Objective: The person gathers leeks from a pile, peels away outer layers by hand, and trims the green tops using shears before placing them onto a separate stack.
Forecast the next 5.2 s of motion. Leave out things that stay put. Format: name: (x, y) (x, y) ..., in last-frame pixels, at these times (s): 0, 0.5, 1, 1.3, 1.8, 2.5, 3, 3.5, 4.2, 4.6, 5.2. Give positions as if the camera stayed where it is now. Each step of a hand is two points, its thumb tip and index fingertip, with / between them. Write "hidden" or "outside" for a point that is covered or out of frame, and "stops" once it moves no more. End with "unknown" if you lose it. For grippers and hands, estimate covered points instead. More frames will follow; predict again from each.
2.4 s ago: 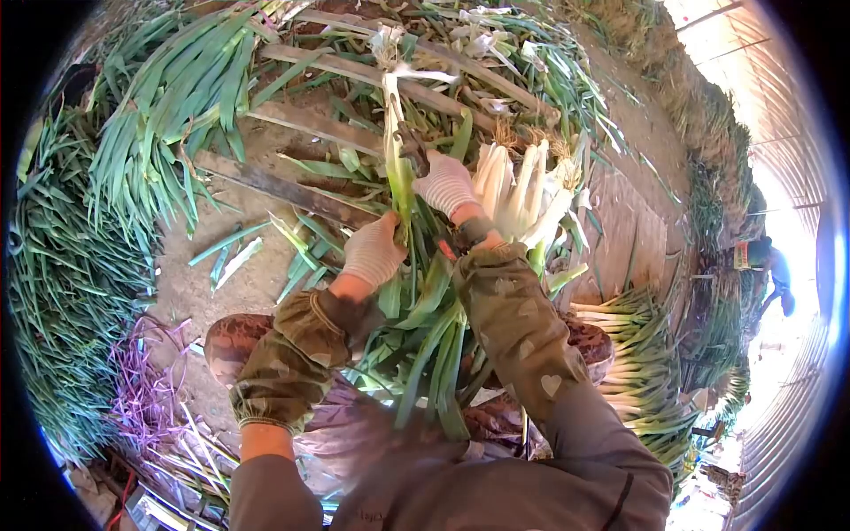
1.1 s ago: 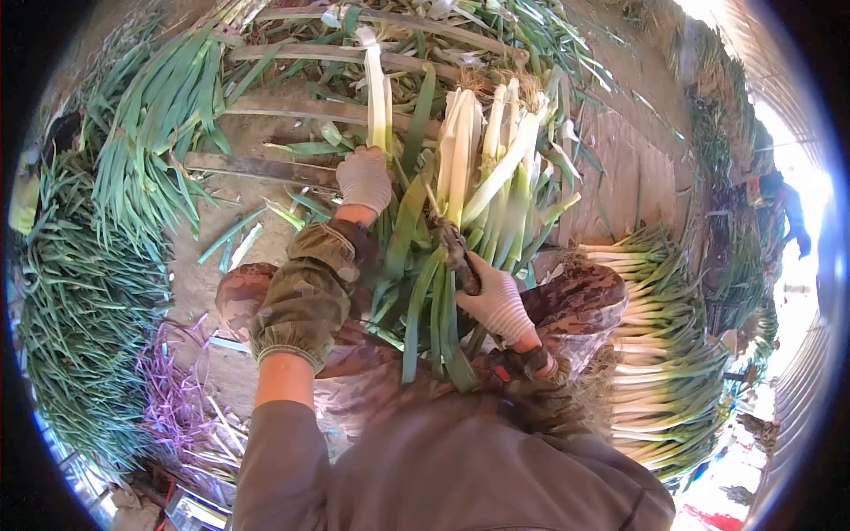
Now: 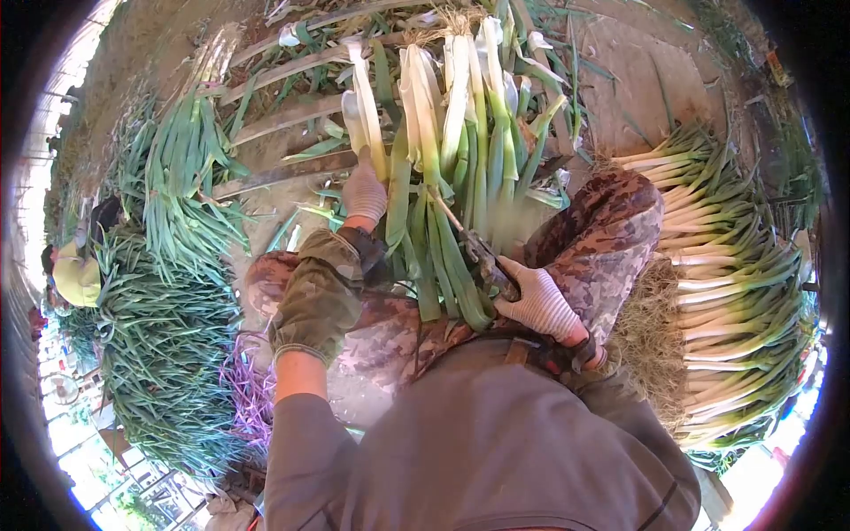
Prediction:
air blow gun with hose: (483, 260) (473, 264) (515, 249) (501, 196) (491, 178) (517, 213) (564, 190) hidden hidden hidden hidden
small bunch of leeks: (376, 153) (376, 165) (294, 111) (396, 172) (422, 165) (417, 175) (392, 162) (399, 103) (407, 156) (482, 175) (535, 129)
leek outer skin with leaves: hidden hidden hidden hidden hidden hidden hidden hidden (328, 165) (148, 163) outside
left hand: (386, 173)/(370, 160) (385, 191)/(370, 187) (289, 122)/(285, 107) (400, 188)/(384, 173) (447, 189)/(432, 178) (434, 201)/(426, 186) (416, 186)/(407, 171) (431, 191)/(404, 172) (324, 108)/(322, 82) (132, 138)/(127, 130) outside
right hand: (499, 301)/(499, 256) (493, 303)/(487, 262) (517, 275)/(523, 235) (510, 247)/(517, 206) (496, 226)/(503, 189) (519, 253)/(522, 215) (557, 231)/(587, 195) (367, 136)/(405, 103) (413, 200)/(399, 169) (478, 204)/(469, 179) (519, 146)/(521, 125)

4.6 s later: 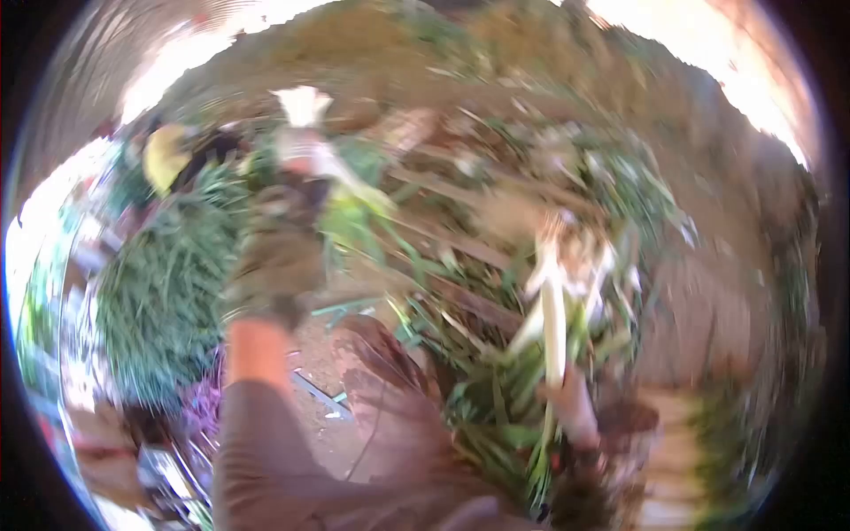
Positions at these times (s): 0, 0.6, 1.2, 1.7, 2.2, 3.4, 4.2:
small bunch of leeks: (555, 365) (601, 350) (584, 362) (596, 375) (585, 361) (565, 323) (548, 343)
leek with roots: hidden (558, 336) (558, 336) (525, 343) (534, 301) hidden hidden
leek outer skin with leaves: (343, 179) (565, 108) hidden hidden hidden hidden hidden
leek outer skin with leaves: hidden hidden hidden hidden hidden (515, 288) (502, 250)
left hand: (348, 150)/(346, 139) (561, 85)/(543, 71) (502, 157)/(493, 151) (511, 359)/(511, 353) (512, 314)/(503, 303) (519, 273)/(512, 254) (496, 121)/(493, 124)
right hand: (543, 382)/(545, 364) (586, 358)/(594, 344) (571, 378)/(582, 363) (585, 373)/(589, 364) (571, 367)/(575, 360) (546, 332)/(549, 319) (533, 347)/(531, 342)

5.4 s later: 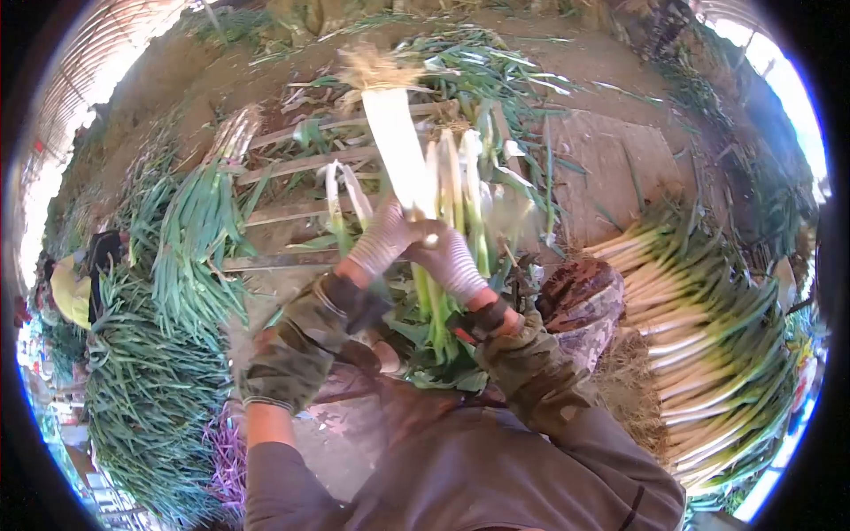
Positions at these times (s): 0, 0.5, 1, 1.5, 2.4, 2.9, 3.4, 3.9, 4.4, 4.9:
small bunch of leeks: (422, 226) (390, 214) (455, 223) (531, 29) (532, 119) (637, 175) (728, 418) (733, 412) hidden hidden
unpeeled leek: (448, 212) (448, 212) (448, 212) (448, 212) (448, 212) (448, 212) (448, 212) (448, 212) (437, 237) (423, 222)
left hand: (441, 223)/(424, 184) (428, 155)/(438, 103) (462, 257)/(473, 196) (370, 203)/(355, 179) (314, 207)/(307, 183) (386, 160)/(383, 145) (321, 190)/(328, 158) (355, 274)/(351, 259) (449, 261)/(431, 262) (421, 264)/(425, 257)
right hand: (400, 251)/(412, 232) (500, 113)/(434, 52) (526, 80)/(522, 70) (671, 54)/(669, 38) (662, 147)/(668, 125) (717, 232)/(725, 216) (699, 413)/(698, 418) (699, 411)/(708, 433) (531, 271)/(532, 263) (416, 237)/(425, 237)

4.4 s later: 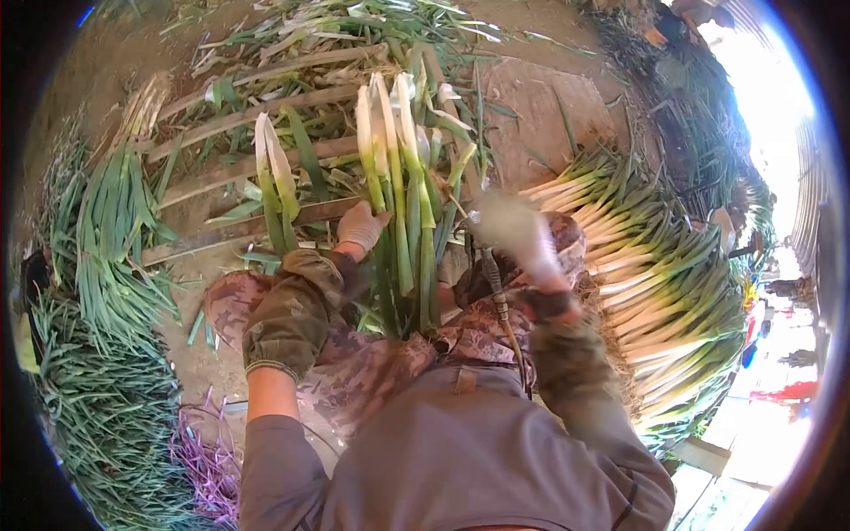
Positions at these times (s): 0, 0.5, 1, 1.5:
unpeeled leek: (375, 189) (364, 173) (370, 178) (385, 179)
left hand: (390, 214)/(370, 217) (364, 220)/(367, 212) (369, 217)/(374, 212) (376, 230)/(368, 218)
right hand: (492, 219)/(490, 209) (356, 191)/(364, 189) (377, 162)/(372, 176) (375, 143)/(367, 150)

